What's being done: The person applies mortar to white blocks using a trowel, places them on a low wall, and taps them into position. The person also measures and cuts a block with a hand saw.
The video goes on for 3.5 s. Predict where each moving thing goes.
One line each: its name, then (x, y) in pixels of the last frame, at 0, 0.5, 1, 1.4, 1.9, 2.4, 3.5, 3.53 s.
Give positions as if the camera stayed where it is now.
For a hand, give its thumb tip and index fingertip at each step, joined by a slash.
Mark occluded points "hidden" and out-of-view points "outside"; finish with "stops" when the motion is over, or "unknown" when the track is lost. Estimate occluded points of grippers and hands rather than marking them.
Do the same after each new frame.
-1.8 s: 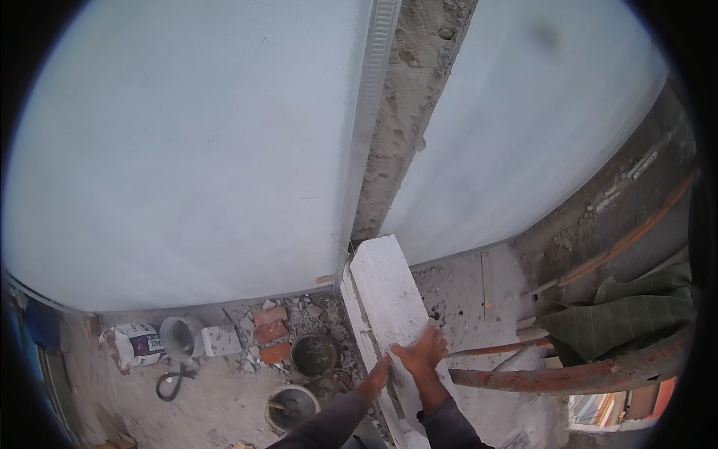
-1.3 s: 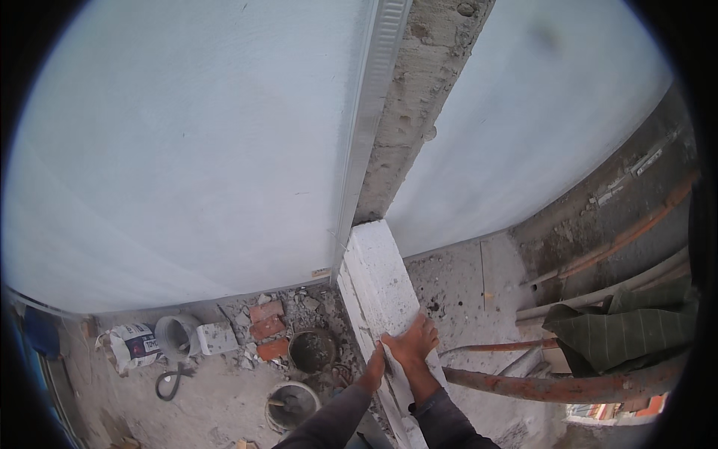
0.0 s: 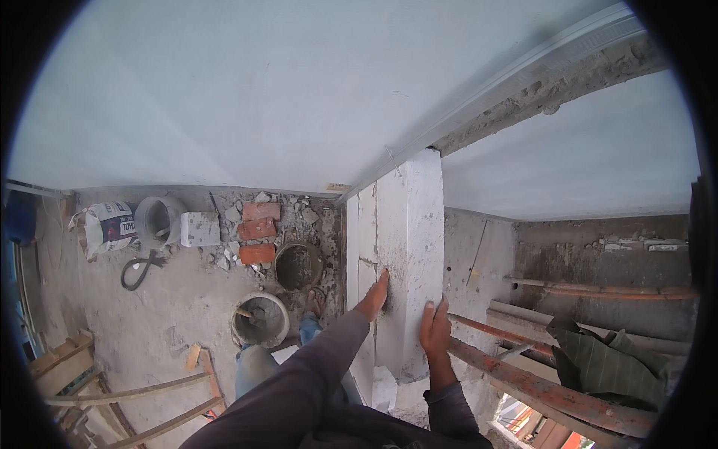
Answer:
wooden-handled hammer: hidden hidden hidden (278, 383) (278, 383) (278, 383) (183, 389) (185, 391)
left hand: (384, 271)/(386, 279) (374, 272)/(367, 283) (195, 346)/(187, 330) (163, 337)/(160, 323) (175, 334)/(173, 320) (288, 334)/(296, 333) (226, 372)/(226, 356) (224, 367)/(225, 352)
right hand: (431, 302)/(443, 292) (426, 300)/(438, 295) (290, 389)/(311, 387) (248, 403)/(248, 399) (198, 392)/(193, 392) (256, 376)/(260, 375) (170, 375)/(169, 376) (171, 377)/(170, 377)

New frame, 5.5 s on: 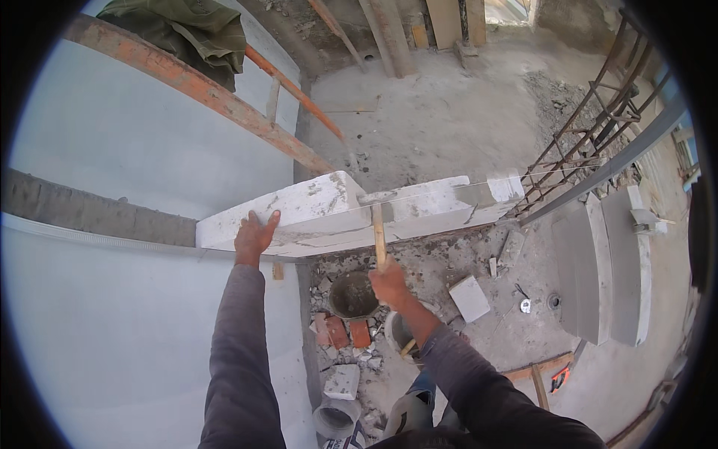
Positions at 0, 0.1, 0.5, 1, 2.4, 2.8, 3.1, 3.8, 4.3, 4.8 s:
white block with mortar smears: (283, 211) (284, 211) (292, 210) (293, 209) (283, 212) (283, 212) (283, 212) (283, 212) (273, 217) (257, 230)
wooden-handled hammer: (378, 230) (377, 229) (506, 336) outside (460, 420) (460, 400) (409, 367) (221, 227) (212, 212) (195, 220)
left hand: (278, 215)/(250, 214) (278, 215)/(249, 213) (282, 208)/(254, 206) (285, 205)/(256, 203) (202, 345)/(200, 343) (205, 344)/(203, 344) (208, 345)/(206, 344) (255, 344)/(256, 343) (254, 223)/(278, 235) (266, 230)/(282, 230)
right hand: (448, 233)/(450, 235) (419, 238)/(422, 239) (494, 366)/(498, 365) outside (458, 439)/(463, 443) (463, 418)/(467, 423) (427, 389)/(438, 388) (245, 240)/(242, 217) (248, 220)/(238, 203) (234, 224)/(222, 214)

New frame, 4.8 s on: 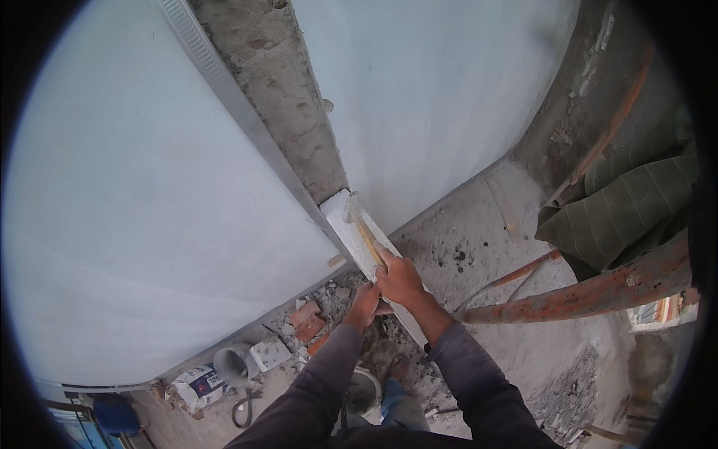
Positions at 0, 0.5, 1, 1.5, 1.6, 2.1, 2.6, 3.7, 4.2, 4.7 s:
white block with mortar smears: (374, 258) (384, 267) (408, 285) (399, 281) (397, 285) (401, 287) (411, 289) stops
wooden-handled hammer: (363, 231) (374, 242) (481, 312) (460, 343) (472, 358) (464, 371) (421, 387) hidden (338, 429) outside
left hand: (383, 279)/(387, 283) (385, 277)/(386, 282) (453, 342)/(432, 340) (412, 327)/(411, 331) (414, 323)/(411, 324) (426, 325)/(422, 322) (409, 379)/(414, 378) (258, 404)/(258, 404) (318, 441)/(317, 434) outside
right hand: (380, 268)/(380, 240) (390, 279)/(390, 253) (468, 366)/(478, 340) (470, 383)/(476, 365) (475, 391)/(482, 376) (472, 399)/(482, 386) (425, 423)/(431, 409) outside outside outside

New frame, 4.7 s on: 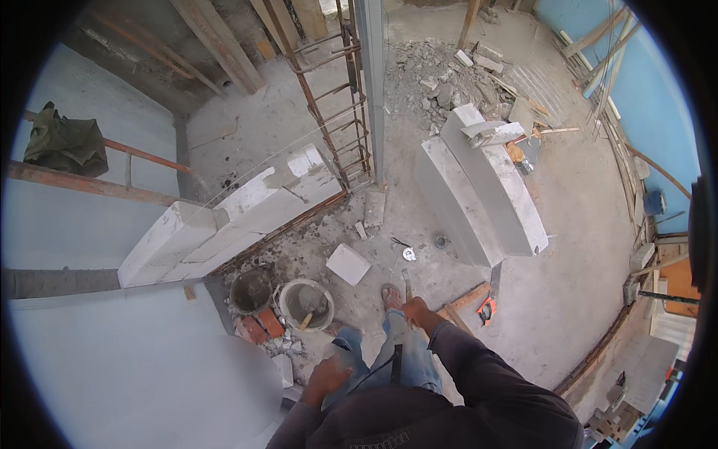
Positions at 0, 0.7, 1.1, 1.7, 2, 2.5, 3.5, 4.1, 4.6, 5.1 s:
wooden-handled hammer: (407, 290) (424, 293) (431, 294) stops
silver tape measure: (408, 254) (408, 252) (370, 318) (248, 283) (202, 259) (199, 243) (199, 242) (204, 252) (210, 251) (274, 319)
left hand: (352, 373)/(340, 359) (354, 372)/(338, 368) (362, 356)/(343, 339) (261, 291)/(254, 288) (212, 270)/(205, 269) (208, 256)/(201, 255) (204, 256)/(198, 255) (210, 250)/(202, 251) (209, 247)/(200, 250) (289, 323)/(283, 327)
right hand: (400, 309)/(404, 311) (404, 268)/(411, 254) (370, 335)/(368, 319) (329, 240)/(333, 234) (341, 189)/(344, 188) (332, 175)/(334, 176) (310, 186)/(311, 189) (340, 176)/(338, 176) (345, 170)/(342, 172) (334, 316)/(336, 314)

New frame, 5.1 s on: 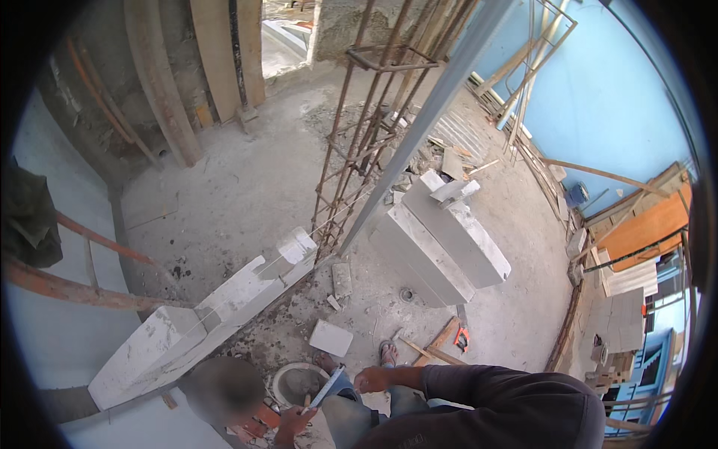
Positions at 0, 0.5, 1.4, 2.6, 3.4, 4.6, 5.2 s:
silver tape measure: (305, 412) (342, 388) (383, 240) (394, 191) (385, 200) (414, 216) (385, 197)
small white block offcut: (455, 192) (455, 192) (429, 204) (426, 214) stops
large clean white block: (460, 233) (460, 233) (460, 233) (450, 241) (399, 246) (438, 249) (438, 249)
hand saw with orange handle: (462, 332) (462, 332) (462, 332) (462, 332) (462, 330) (522, 269) (501, 270)
left hand: (315, 410)/(305, 416) (358, 388)/(344, 394) (389, 229)/(385, 234) (397, 195)/(395, 195) (387, 202)/(382, 203) (421, 224)/(412, 218) (393, 202)/(381, 196)
right hand: (361, 389)/(359, 386) (437, 361)/(436, 363) (437, 187)/(433, 201) (491, 277)/(489, 280) (448, 346)/(452, 343) (500, 282)/(502, 286) (496, 296)/(492, 301)

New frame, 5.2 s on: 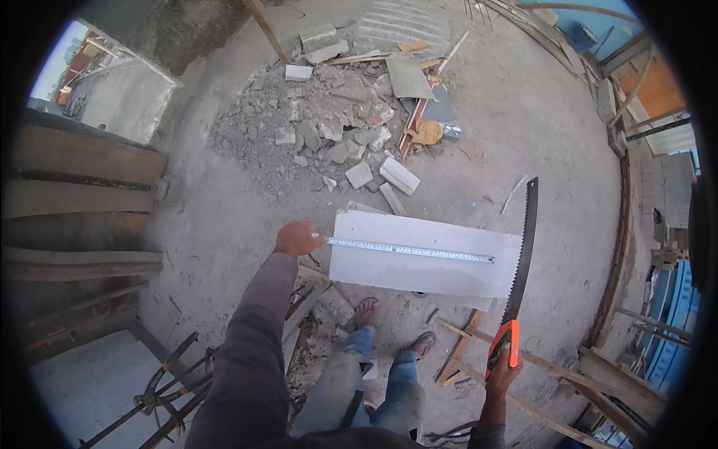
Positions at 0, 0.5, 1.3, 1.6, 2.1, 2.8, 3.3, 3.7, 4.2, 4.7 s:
silver tape measure: (314, 237) (318, 232) (313, 230) (312, 229) (313, 229) (312, 228) (317, 263) (346, 348) (412, 359) (481, 357)
hand saw with orange handle: (512, 317) (493, 326) (481, 339) (470, 336) (466, 340) (465, 334) (461, 364) (451, 367) (455, 421) (483, 399)
left hand: (326, 240)/(310, 234) (327, 236)/(312, 230) (322, 235)/(307, 227) (316, 232)/(301, 224) (312, 230)/(297, 224) (308, 227)/(292, 221) (316, 259)/(298, 256) (343, 347)/(330, 342) (409, 366)/(397, 350) (459, 361)/(457, 350)
right hand: (508, 344)/(503, 351) (484, 358)/(479, 364) (471, 367)/(469, 372) (462, 366)/(462, 372) (459, 364)/(460, 368) (458, 365)/(458, 368) (455, 374)/(455, 377) (445, 382)/(447, 385) (436, 442)/(435, 448) (464, 423)/(467, 424)

